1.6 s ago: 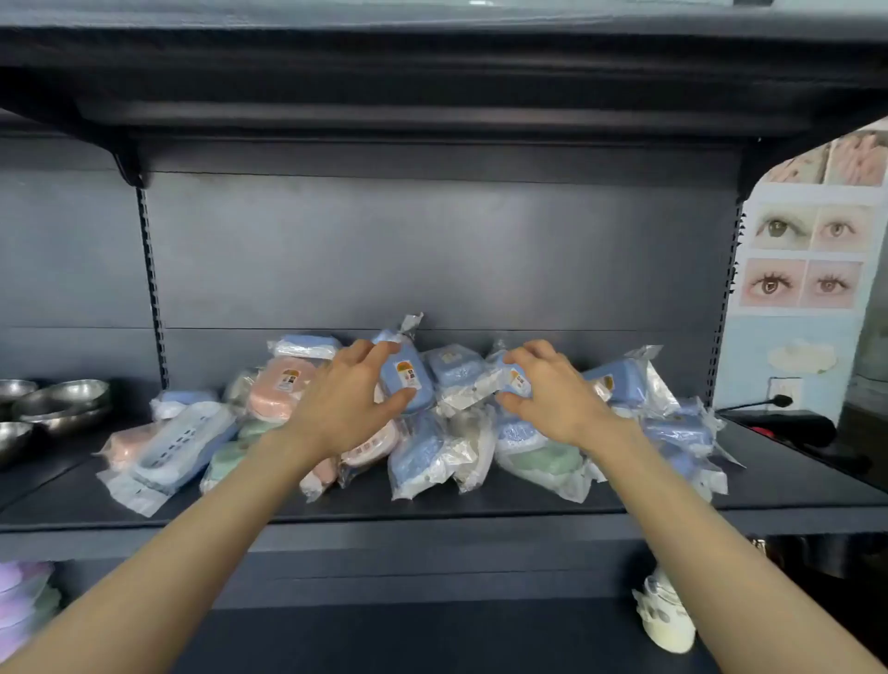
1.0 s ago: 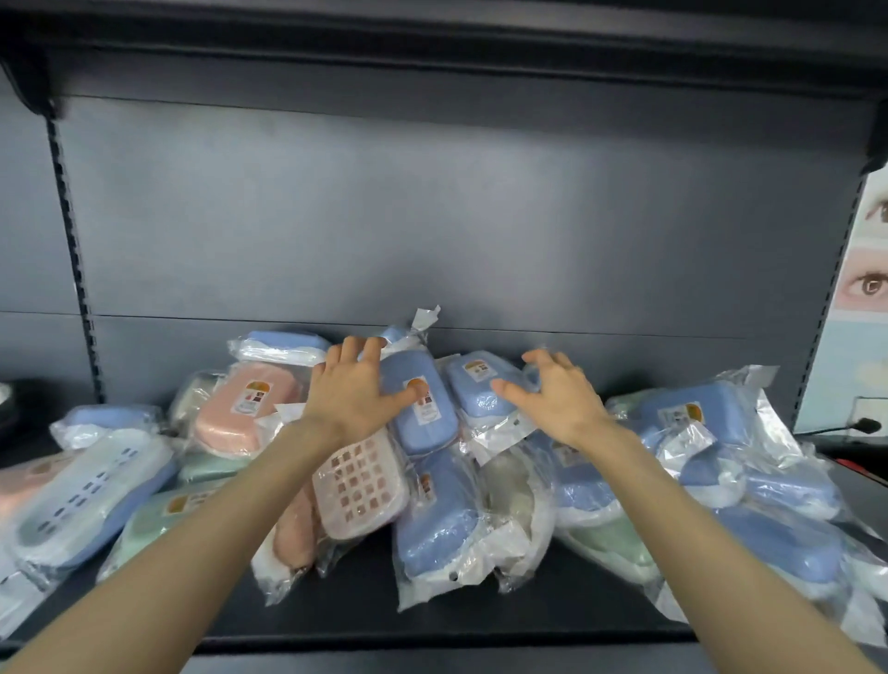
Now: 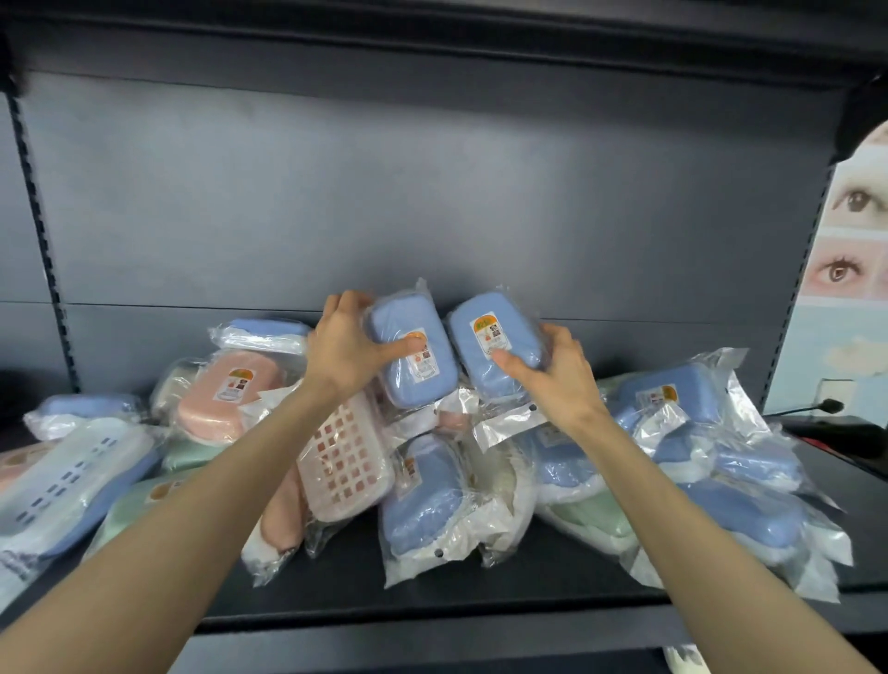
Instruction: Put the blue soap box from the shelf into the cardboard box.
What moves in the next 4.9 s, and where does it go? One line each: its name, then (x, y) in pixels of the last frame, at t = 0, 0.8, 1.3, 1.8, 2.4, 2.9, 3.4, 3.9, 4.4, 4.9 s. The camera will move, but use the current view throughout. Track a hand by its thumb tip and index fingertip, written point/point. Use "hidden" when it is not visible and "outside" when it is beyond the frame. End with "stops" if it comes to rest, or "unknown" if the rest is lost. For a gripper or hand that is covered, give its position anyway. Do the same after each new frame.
blue soap box: (412, 349) outside hidden hidden hidden outside outside outside outside outside
blue soap box: (495, 345) (642, 501) hidden hidden hidden outside outside outside outside outside
left hand: (425, 340)/(375, 300) (289, 597)/(229, 497) unknown
right hand: (494, 351)/(531, 326) (650, 593)/(677, 451) unknown

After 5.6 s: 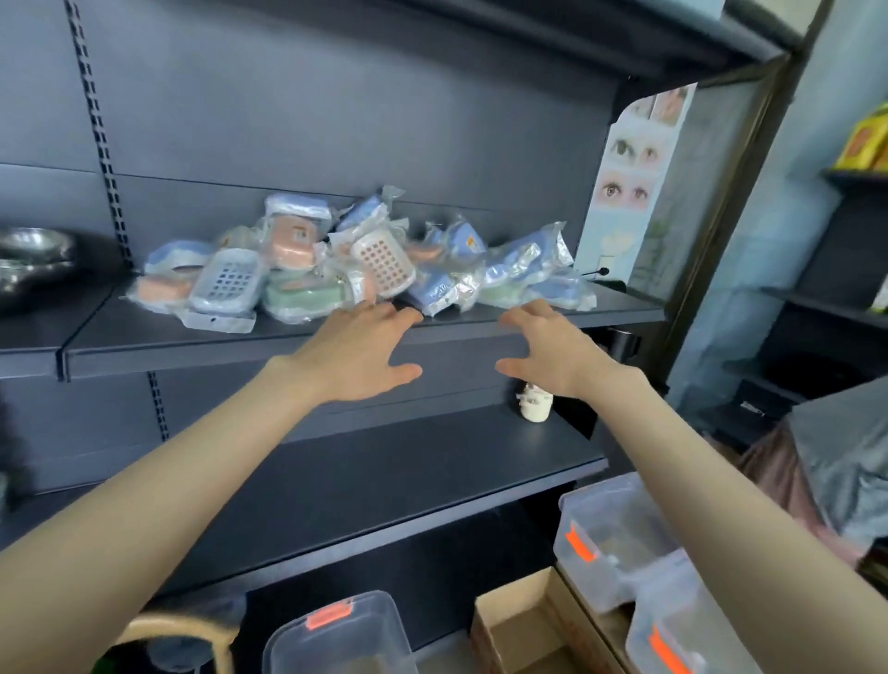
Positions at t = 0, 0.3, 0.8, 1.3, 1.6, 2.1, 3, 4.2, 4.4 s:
blue soap box: (431, 289) (431, 289) (431, 289) (434, 275) (438, 277) (450, 283) (460, 262) (474, 217) (490, 233)
blue soap box: hidden hidden (501, 264) (489, 267) (492, 268) (507, 267) (499, 252) (509, 220) (517, 232)
left hand: (423, 361)/(417, 311) (470, 306)/(462, 271) (465, 278)/(427, 271) (454, 267)/(417, 278) (460, 273)/(420, 274) (473, 275)/(428, 284) (470, 275)/(451, 252) (478, 251)/(454, 201) (488, 253)/(467, 213)
right hand: (497, 360)/(500, 314) (523, 309)/(525, 276) (504, 273)/(506, 258) (486, 256)/(496, 253) (491, 258)/(497, 256) (505, 269)/(513, 276) (504, 261)/(507, 257) (507, 243)/(515, 220) (518, 249)/(520, 226)

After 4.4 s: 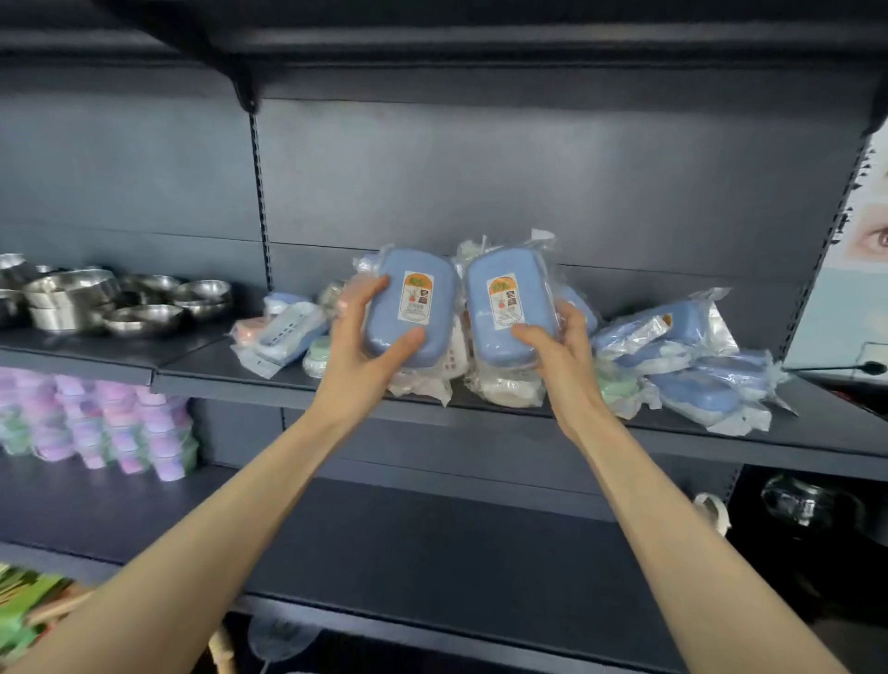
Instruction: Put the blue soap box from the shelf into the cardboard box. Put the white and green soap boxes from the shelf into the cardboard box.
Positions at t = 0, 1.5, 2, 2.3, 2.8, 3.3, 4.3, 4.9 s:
blue soap box: (412, 306) outside outside outside outside outside hidden hidden
blue soap box: (509, 304) outside outside outside outside outside stops
left hand: (421, 332)/(396, 279) outside outside outside outside outside/(73, 648) (168, 529)/(228, 450) (440, 381)/(447, 340)
right hand: (511, 327)/(540, 296) outside outside outside outside outside (295, 587)/(361, 504) (517, 395)/(541, 359)

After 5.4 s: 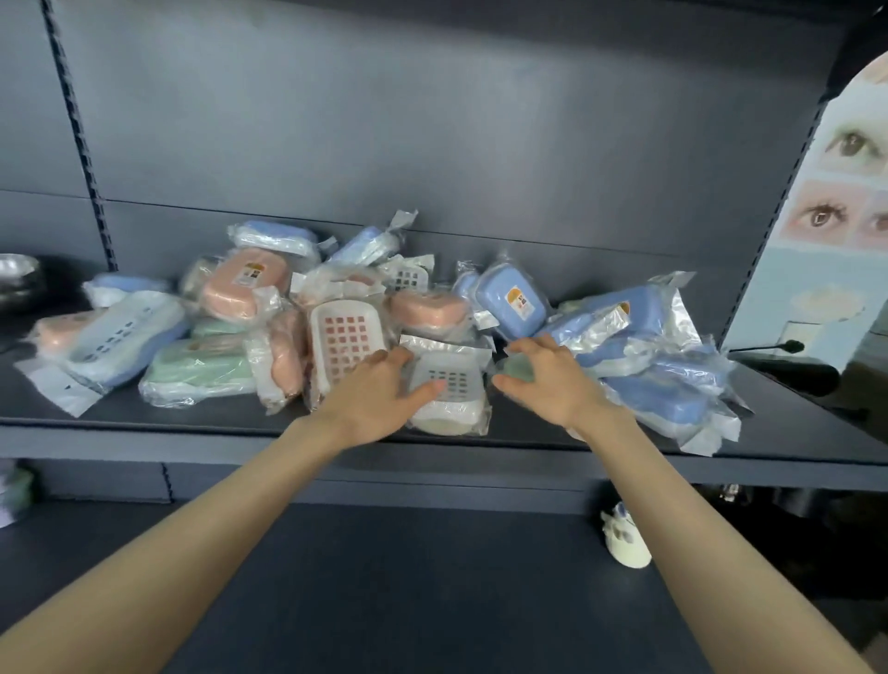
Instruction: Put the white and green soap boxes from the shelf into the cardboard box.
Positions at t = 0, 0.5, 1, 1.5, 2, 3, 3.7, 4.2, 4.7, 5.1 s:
white soap box: (448, 391) (450, 387) (445, 386) (414, 385) (269, 551) hidden outside outside outside outside
green soap box: (520, 372) (536, 379) (534, 397) (515, 392) (372, 536) hidden outside outside outside outside
left hand: (441, 381)/(416, 359) (483, 389)/(407, 349) (476, 413)/(426, 375) (442, 410)/(390, 365) (205, 555)/(233, 482) unknown
right hand: (493, 375)/(509, 344) (518, 385)/(549, 356) (517, 402)/(565, 380) (508, 390)/(542, 369) (314, 578)/(406, 500) unknown

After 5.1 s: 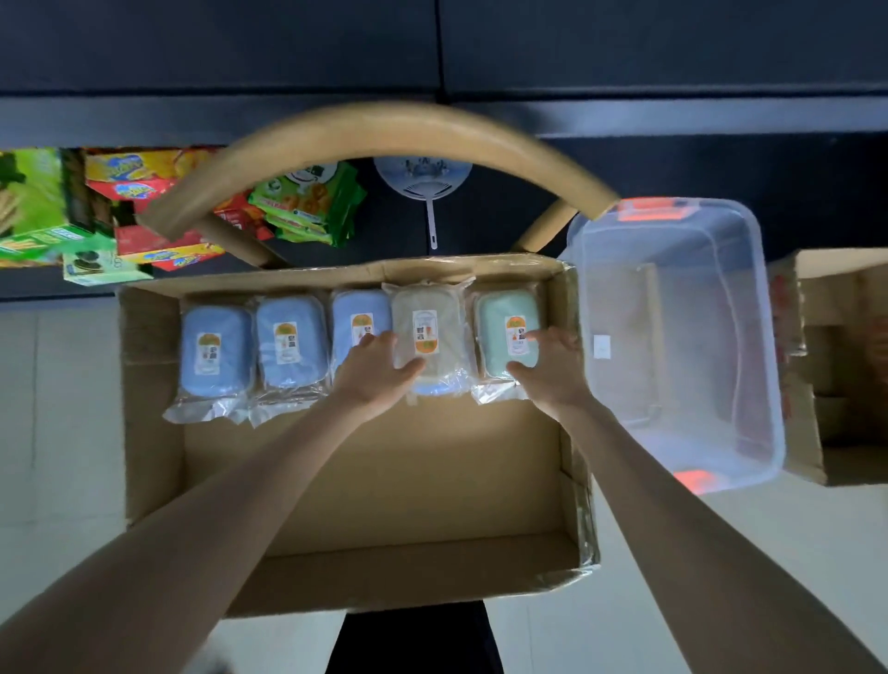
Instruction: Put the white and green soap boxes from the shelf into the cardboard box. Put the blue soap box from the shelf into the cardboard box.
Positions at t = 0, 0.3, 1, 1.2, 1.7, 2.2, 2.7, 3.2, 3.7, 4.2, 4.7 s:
left hand: (425, 352)/(395, 333) (503, 357)/(485, 310) unknown
right hand: (509, 360)/(526, 328) (600, 364)/(611, 328) unknown

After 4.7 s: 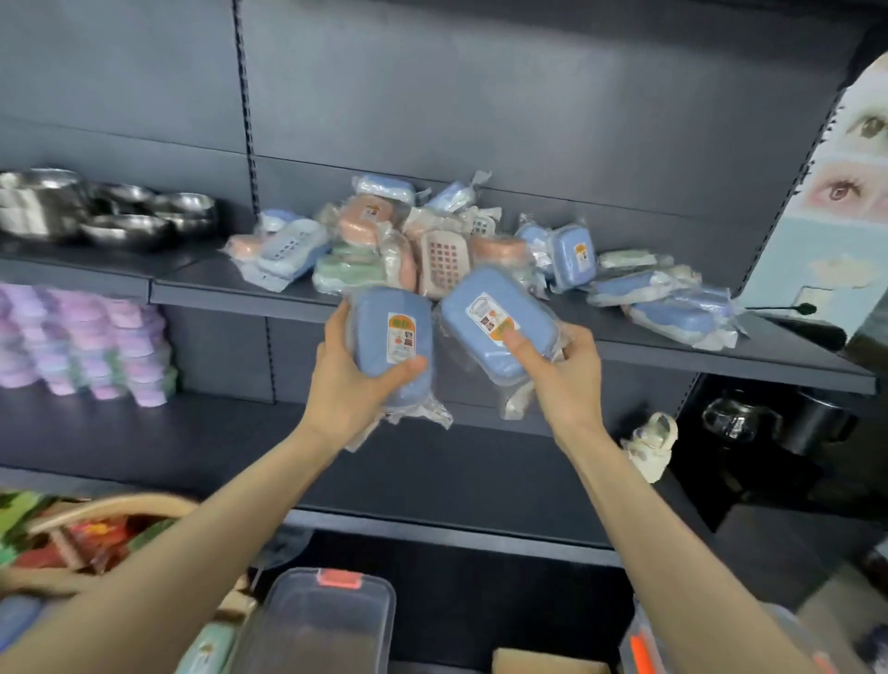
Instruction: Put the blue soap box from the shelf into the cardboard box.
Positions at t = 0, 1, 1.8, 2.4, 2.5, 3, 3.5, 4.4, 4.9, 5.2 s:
blue soap box: (391, 345) outside outside outside outside outside outside hidden hidden hidden
blue soap box: (498, 324) outside (51, 659) outside outside outside outside hidden hidden hidden
left hand: (428, 366)/(355, 298) outside outside/(3, 622) outside outside outside (50, 657)/(94, 614) (333, 425)/(372, 331) (574, 322)/(578, 276) (621, 302)/(613, 276)
right hand: (503, 330)/(539, 324) outside (48, 661)/(97, 652) outside outside outside outside/(168, 641) (467, 452)/(513, 365) (652, 331)/(673, 289) (682, 310)/(698, 280)

